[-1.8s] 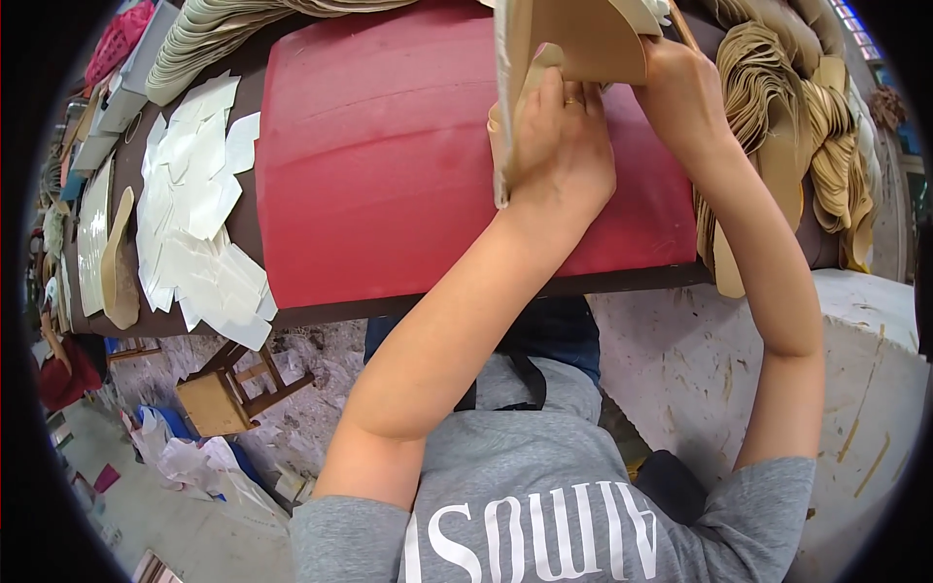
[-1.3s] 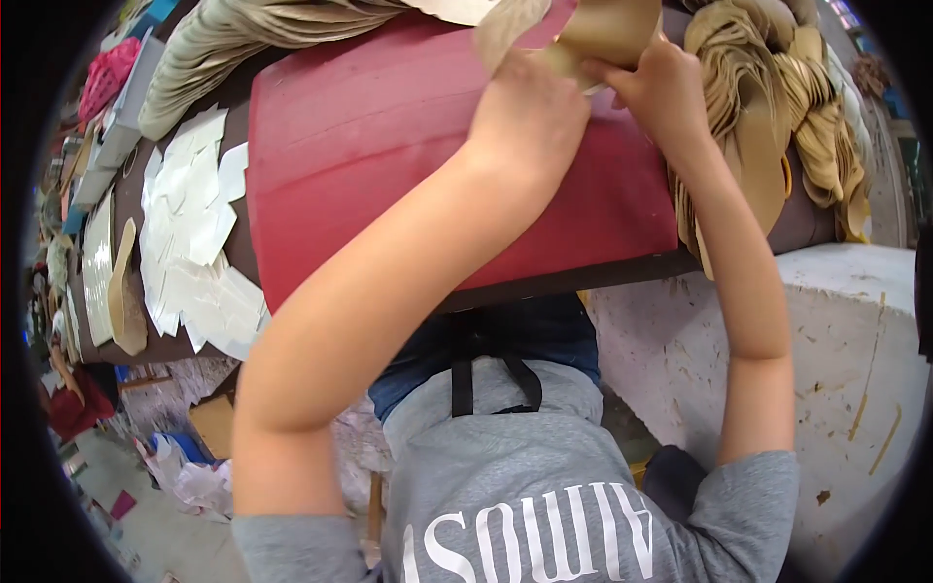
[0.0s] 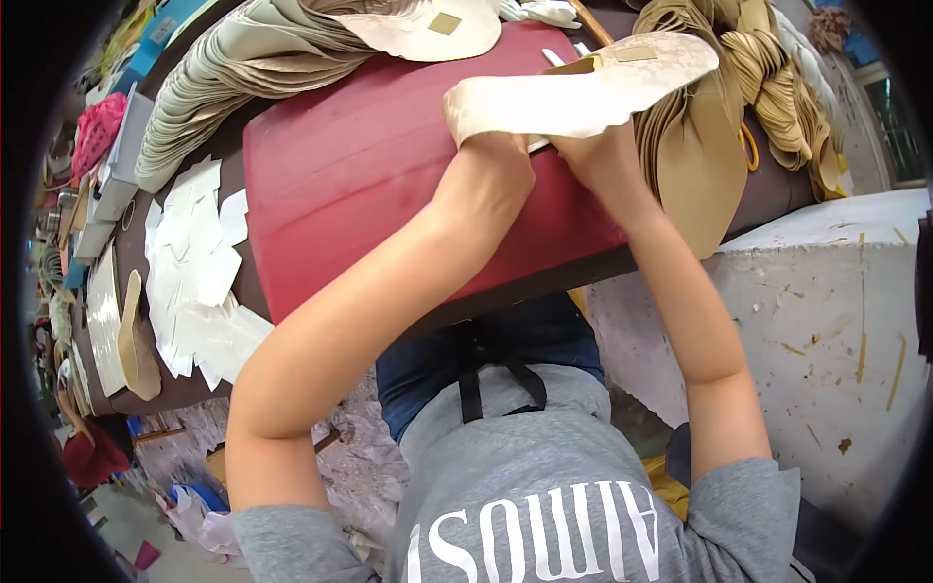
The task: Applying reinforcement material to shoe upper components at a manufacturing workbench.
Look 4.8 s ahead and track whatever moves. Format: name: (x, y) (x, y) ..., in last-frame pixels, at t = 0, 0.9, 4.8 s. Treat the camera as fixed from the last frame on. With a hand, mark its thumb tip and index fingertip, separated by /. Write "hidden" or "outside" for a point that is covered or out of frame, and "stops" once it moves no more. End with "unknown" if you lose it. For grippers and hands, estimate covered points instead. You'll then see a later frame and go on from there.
beige shoe upper with tan lining: (576, 95) (357, 214) (123, 366)
beige shoe upper with white inside: (415, 25) (415, 25) outside
left hand: (499, 155)/(505, 128) (333, 303)/(311, 254) (130, 427)/(125, 414)
right hand: (549, 121)/(560, 105) (417, 236)/(384, 224) (341, 78)/(331, 45)

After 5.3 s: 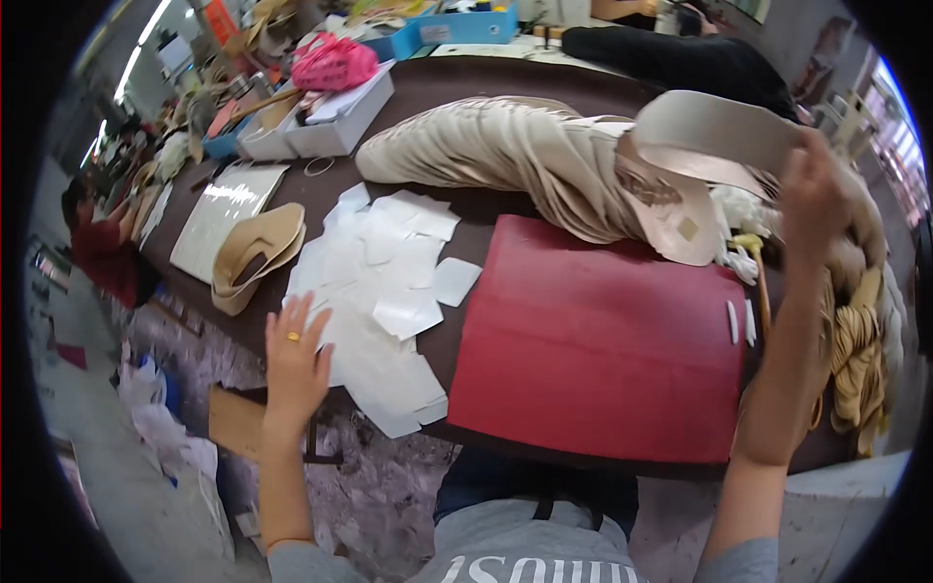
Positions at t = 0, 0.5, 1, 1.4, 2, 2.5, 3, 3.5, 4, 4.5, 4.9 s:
beige shoe upper with white inside: (717, 138) (610, 310) (610, 310) (610, 310) (610, 310) (610, 310) (582, 299) (613, 269) (616, 282) (591, 283) (561, 292)
white reinforcement sheet: hidden (391, 322) (360, 329) (365, 336) (421, 324) (571, 419) (741, 395) (700, 385) (686, 392) (685, 433) (661, 401)
left hand: (325, 353)/(326, 316) (364, 349)/(368, 334) (342, 364)/(344, 352) (346, 364)/(349, 347) (385, 388)/(372, 336) (481, 475)/(462, 428) (636, 421)/(651, 341) (664, 439)/(690, 382) (677, 420)/(675, 388) (689, 432)/(679, 422) (697, 405)/(690, 383)
right hand: (788, 157)/(782, 142) (451, 347)/(442, 333) (371, 347)/(385, 325) (380, 333)/(389, 325) (492, 316)/(468, 312) (586, 439)/(580, 436) (734, 423)/(744, 401) (717, 404)/(763, 369) (724, 415)/(774, 379) (726, 394)/(727, 377) (729, 382)/(712, 377)

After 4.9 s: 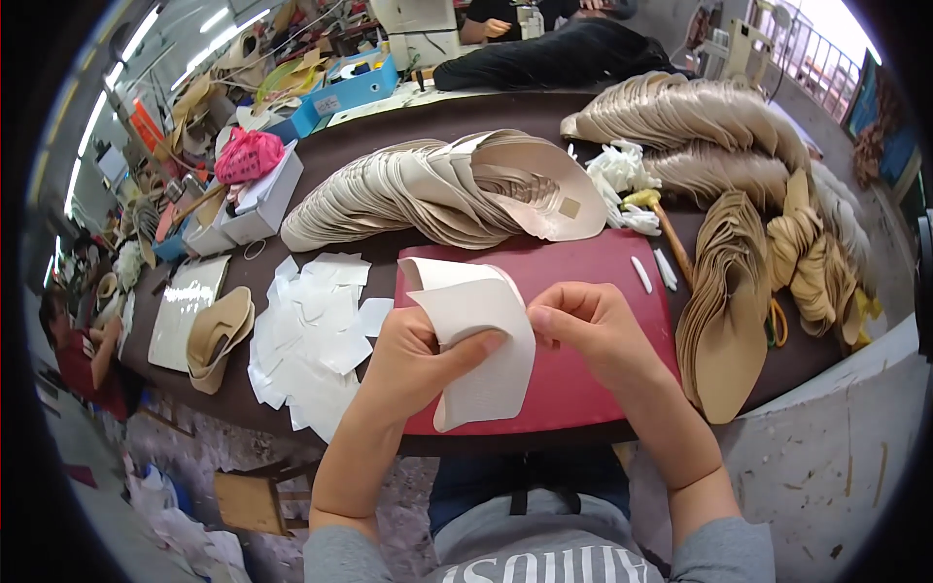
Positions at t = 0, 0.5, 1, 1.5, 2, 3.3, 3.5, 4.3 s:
beige shoe upper with white inside: (459, 299) (468, 334) (485, 281) (497, 335) (517, 331) (451, 377) (471, 330) (576, 311)
white reinforcement sheet: (481, 347) (498, 346) (523, 331) (484, 345) (501, 341) (435, 278) (427, 270) (576, 325)
small white foam strip: (641, 274) (641, 274) (641, 274) (641, 274) (641, 274) (641, 274) (638, 255) (569, 349)
left hand: (495, 339)/(494, 326) (525, 312)/(526, 285) (455, 336)/(460, 300) (454, 338)/(456, 317) (455, 371)/(458, 350) (477, 325)/(462, 304) (456, 312)/(447, 295) (537, 330)/(551, 306)
right hand: (535, 316)/(523, 317) (532, 342)/(530, 338) (547, 319)/(549, 310) (550, 311)/(545, 326) (531, 318)/(529, 310) (584, 292)/(573, 285) (651, 249)/(651, 238) (597, 334)/(605, 312)

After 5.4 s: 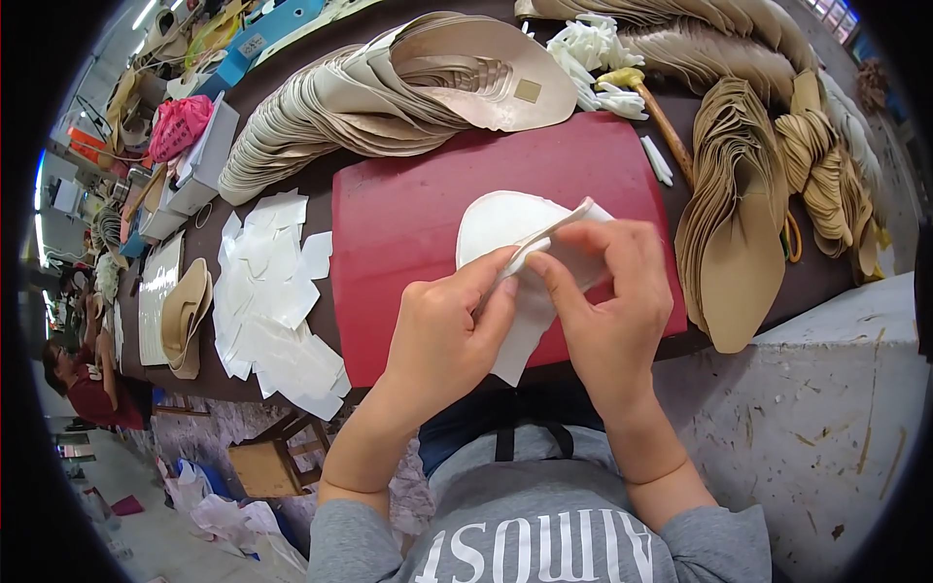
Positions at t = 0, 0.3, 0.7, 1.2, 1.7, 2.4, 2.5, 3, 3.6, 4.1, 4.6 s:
beige shoe upper with white inside: (525, 240) (505, 276) (452, 332) (423, 348) (448, 262) (460, 245) (463, 241) (499, 309) (499, 247) (495, 264) (495, 264)
white reinforcement sheet: (536, 299) (479, 373) (393, 434) (356, 450) (346, 362) (440, 276) (452, 271) (495, 233) hidden hidden hidden
small white foam strip: (525, 257) (446, 341) hidden hidden hidden hidden hidden hidden hidden hidden hidden
tan shoe lining: (738, 240) (738, 240) (738, 240) (738, 240) (738, 240) (738, 240) (738, 240) (738, 240) (738, 240) (745, 243) (739, 275)
left hand: (505, 292)/(514, 256) (453, 363)/(469, 313) (344, 439)/(355, 425) (333, 435)/(340, 421) (319, 354)/(291, 327) (423, 286)/(446, 282) (430, 282)/(454, 277) (437, 269)/(469, 195) (585, 336)/(607, 312) (705, 330)/(718, 310) (728, 291)/(705, 274)
right hand: (545, 272)/(564, 232) (507, 328)/(517, 301) (418, 408)/(423, 397) (355, 432)/(345, 425) (374, 318)/(367, 314) (482, 212)/(472, 202) (486, 202)/(478, 191) (603, 294)/(575, 274) (743, 326)/(750, 309) (751, 337)/(752, 332) (756, 316)/(759, 315)

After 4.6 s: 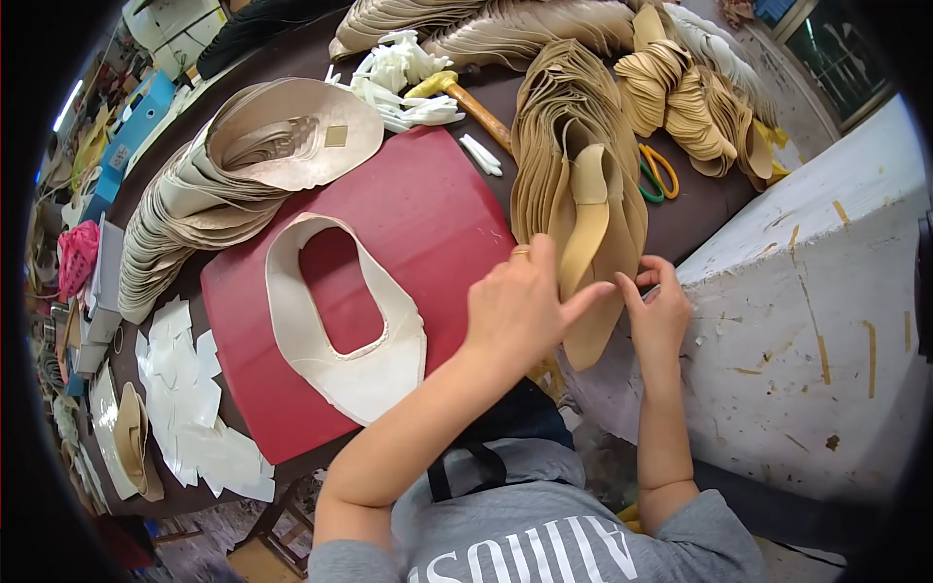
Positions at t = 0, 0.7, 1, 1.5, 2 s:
tan shoe lining: (595, 248) (502, 271) (565, 257) (328, 331) (349, 353)
left hand: (569, 278)/(533, 270) (377, 280)/(382, 274) (473, 279)/(476, 278) (259, 367)/(240, 327) (299, 385)/(284, 372)
right hand: (628, 286)/(632, 282) (556, 228)/(567, 227) (631, 231)/(634, 231) (355, 323)/(349, 278) (381, 363)/(380, 340)

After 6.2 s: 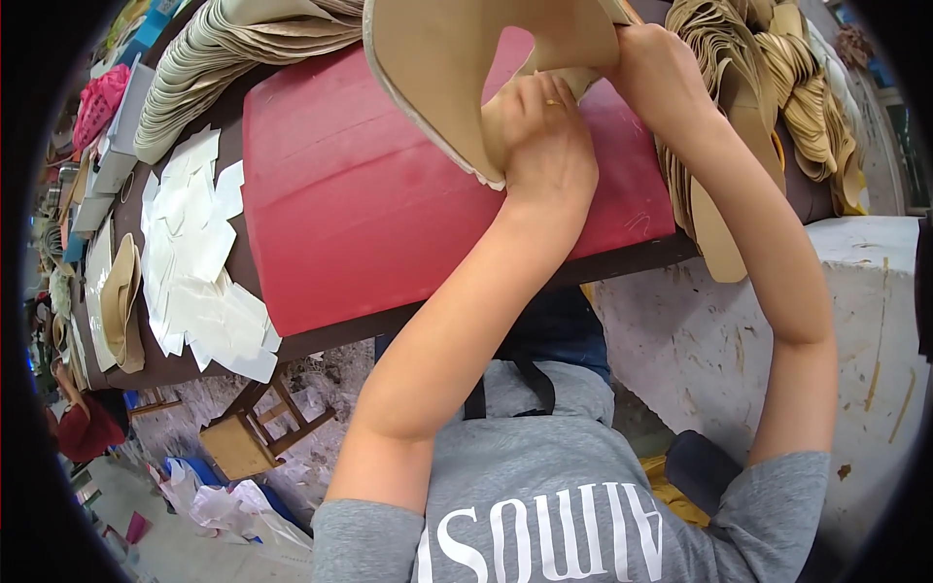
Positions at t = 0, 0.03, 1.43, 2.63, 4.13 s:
beige shoe upper with white inside: (459, 102) (459, 102) (582, 69) (558, 54) (345, 193)
tan shoe lining: (474, 73) (474, 73) (663, 52) (581, 89) (379, 225)
left hand: (563, 120)/(548, 88) (565, 119)/(551, 87) (565, 105)/(574, 77) (466, 124)/(467, 106) (327, 281)/(315, 238)
right hand: (603, 59)/(607, 45) (602, 59)/(607, 46) (628, 77)/(640, 83) (620, 109)/(625, 82) (437, 219)/(399, 198)

